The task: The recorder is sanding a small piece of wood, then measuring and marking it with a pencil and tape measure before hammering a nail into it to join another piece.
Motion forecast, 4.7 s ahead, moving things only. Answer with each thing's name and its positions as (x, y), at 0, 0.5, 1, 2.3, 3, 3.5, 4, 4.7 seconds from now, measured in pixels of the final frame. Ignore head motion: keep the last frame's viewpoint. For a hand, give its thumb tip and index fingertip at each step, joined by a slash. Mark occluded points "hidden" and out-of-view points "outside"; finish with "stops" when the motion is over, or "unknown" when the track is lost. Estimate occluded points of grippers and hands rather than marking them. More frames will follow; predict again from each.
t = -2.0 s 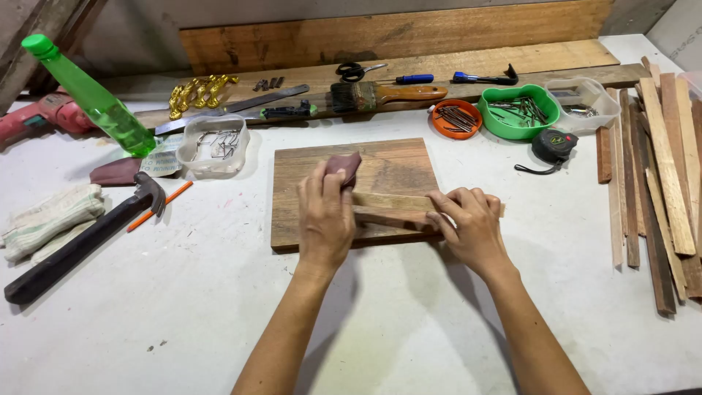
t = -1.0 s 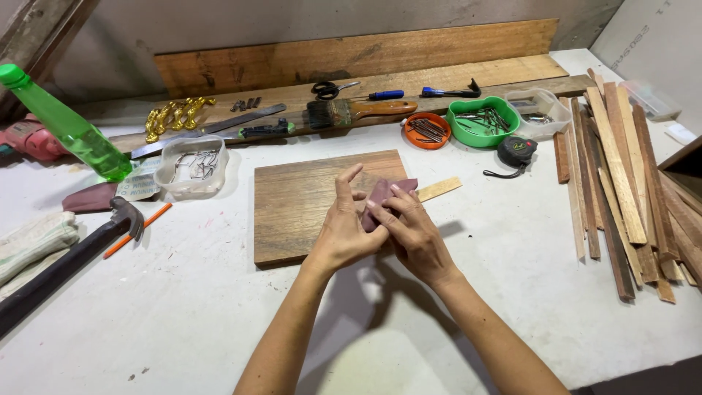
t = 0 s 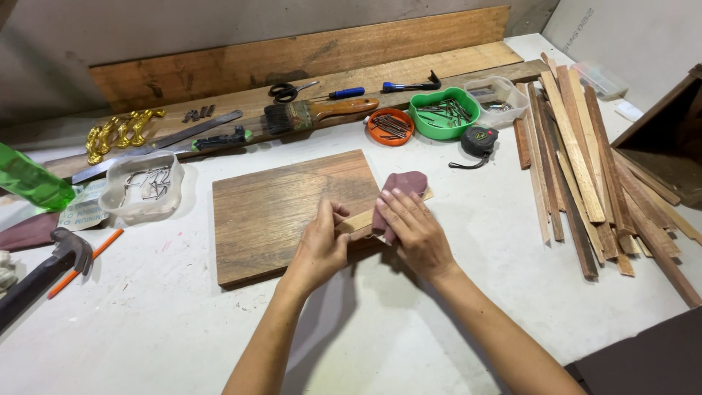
maroon sandpaper sheet: (399, 197) (410, 195) (427, 193) (509, 190) (498, 195) (550, 197) (558, 204) (569, 203)
short thin wood strip: (371, 217) (411, 205) (432, 196) (459, 205) (498, 207) (497, 208) (509, 215) (509, 212)
left hand: (346, 236)/(343, 215) (371, 223)/(374, 210) (391, 214)/(392, 199) (423, 208)/(426, 208) (448, 214)/(458, 204) (447, 215)/(453, 209) (457, 220)/(461, 214) (468, 224)/(470, 214)
right hand: (393, 227)/(380, 199) (395, 226)/(385, 199) (410, 228)/(403, 196) (487, 214)/(482, 189) (482, 223)/(475, 197) (529, 229)/(525, 198) (538, 236)/(534, 205) (550, 232)/(546, 202)

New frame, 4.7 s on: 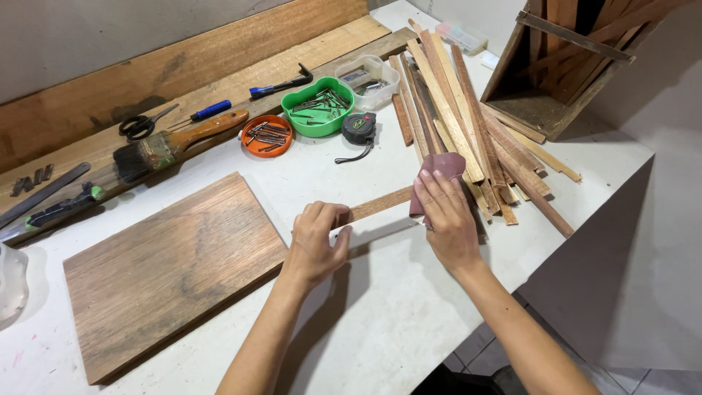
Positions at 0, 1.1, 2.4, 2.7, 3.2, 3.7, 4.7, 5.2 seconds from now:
maroon sandpaper sheet: (438, 176) (393, 182) (321, 231) (302, 211) (236, 207) (192, 228) (187, 253) (154, 274)
short thin wood strip: (382, 204) (339, 217) (309, 219) (289, 215) (282, 220) (257, 234) (211, 259) (161, 289)
left hand: (346, 228)/(345, 217) (307, 225)/(307, 226) (310, 259)/(311, 226) (315, 231)/(300, 205) (241, 221)/(239, 215) (200, 241)/(194, 233) (187, 273)/(181, 268) (155, 308)/(144, 295)
right hand: (432, 208)/(416, 181) (390, 217)/(373, 189) (334, 229)/(331, 212) (330, 223)/(332, 214) (303, 231)/(310, 215) (290, 242)/(297, 227) (234, 269)/(239, 251) (197, 286)/(194, 273)

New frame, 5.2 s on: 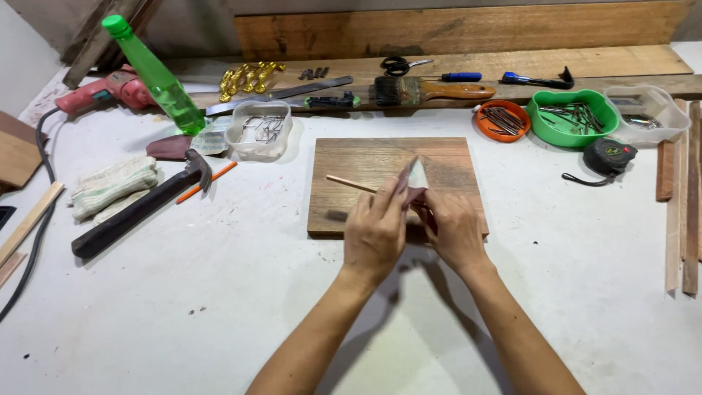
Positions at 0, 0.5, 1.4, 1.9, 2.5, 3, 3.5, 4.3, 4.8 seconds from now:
maroon sandpaper sheet: (412, 181) (336, 171) (297, 186) (210, 167) (226, 202) (193, 214) (192, 215) (112, 240) (110, 255)
short thin wood strip: (393, 195) (371, 198) (316, 220) (293, 200) (273, 222) (250, 232) (214, 235) (172, 248) (153, 263)
left hand: (399, 205)/(396, 191) (330, 194)/(326, 188) (291, 208)/(288, 205) (230, 197)/(215, 181) (227, 222)/(226, 218) (196, 232)/(197, 231) (193, 243)/(190, 238) (117, 259)/(116, 258) (119, 277)/(115, 274)
right hand: (417, 209)/(422, 197) (385, 212)/(392, 198) (341, 218)/(349, 201) (331, 209)/(323, 198) (300, 228)/(299, 213) (279, 237)/(281, 222) (244, 242)/(248, 222) (212, 238)/(218, 236) (198, 250)/(197, 248)

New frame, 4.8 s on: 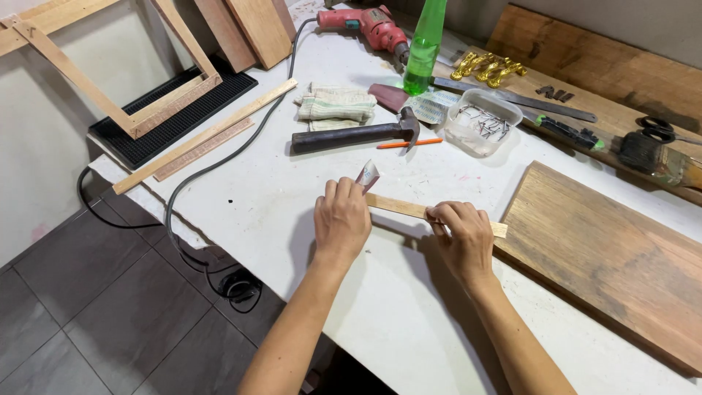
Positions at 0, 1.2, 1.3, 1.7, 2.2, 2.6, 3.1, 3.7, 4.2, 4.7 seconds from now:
maroon sandpaper sheet: (366, 178) (381, 207) (372, 205) (308, 191) (245, 152) (226, 142) (234, 145) (372, 107) (419, 99) (408, 98)
short thin wood strip: (420, 212) (398, 216) (389, 214) (327, 195) (264, 151) (240, 145) (246, 148) (225, 156) stops
left hand: (362, 199)/(360, 195) (366, 231)/(374, 197) (355, 228)/(363, 197) (292, 212)/(292, 184) (237, 170)/(225, 142) (218, 159)/(204, 132) (227, 154)/(212, 129) (349, 109)/(357, 95) (409, 93)/(429, 79) (388, 96)/(398, 69)
right hand: (429, 215)/(433, 214) (406, 231)/(401, 217) (398, 231)/(389, 215) (340, 207)/(322, 195) (272, 151)/(251, 144) (251, 139)/(229, 133) (256, 145)/(239, 134) (364, 114)/(374, 74) (432, 101)/(434, 70) (416, 94)/(412, 58)

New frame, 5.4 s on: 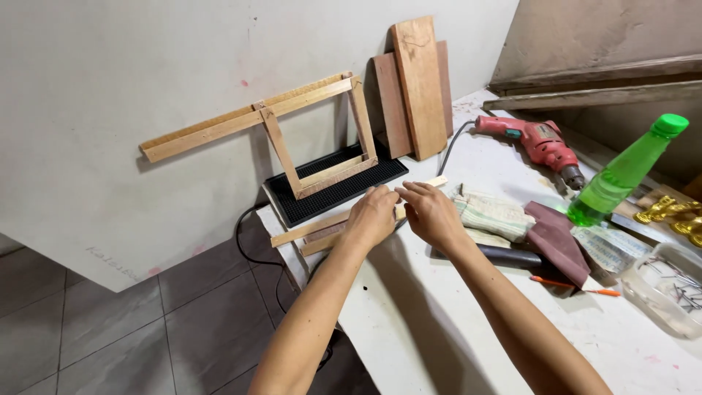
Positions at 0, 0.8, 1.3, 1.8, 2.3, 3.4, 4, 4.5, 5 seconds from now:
long pale wood strip: (360, 212) (361, 203) (432, 209) (637, 339) outside outside outside stops
left hand: (390, 207)/(396, 200) (351, 208)/(363, 201) (412, 213)/(431, 207) (596, 327)/(641, 336) outside outside outside outside (601, 345)/(605, 340)
right hand: (410, 205)/(397, 188) (375, 204)/(364, 196) (446, 217)/(438, 204) (652, 357)/(652, 340) outside outside outside outside (628, 368)/(625, 347)

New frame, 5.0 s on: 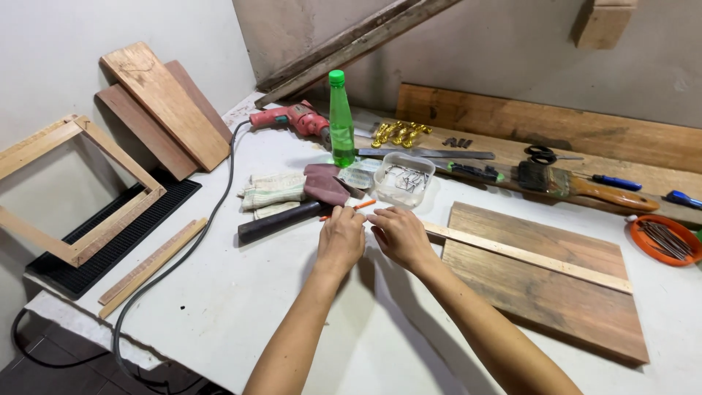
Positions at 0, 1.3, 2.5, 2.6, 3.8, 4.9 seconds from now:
orange pencil: (353, 208) (326, 214) (408, 269) (414, 274) (499, 332) hidden
left hand: (361, 227)/(362, 222) (353, 212)/(355, 203) (460, 261)/(461, 258) (473, 272)/(474, 271) (602, 336)/(607, 335) outside
right hand: (376, 231)/(369, 219) (376, 217)/(371, 207) (469, 265)/(473, 255) (484, 278)/(487, 266) (620, 348)/(623, 328) outside

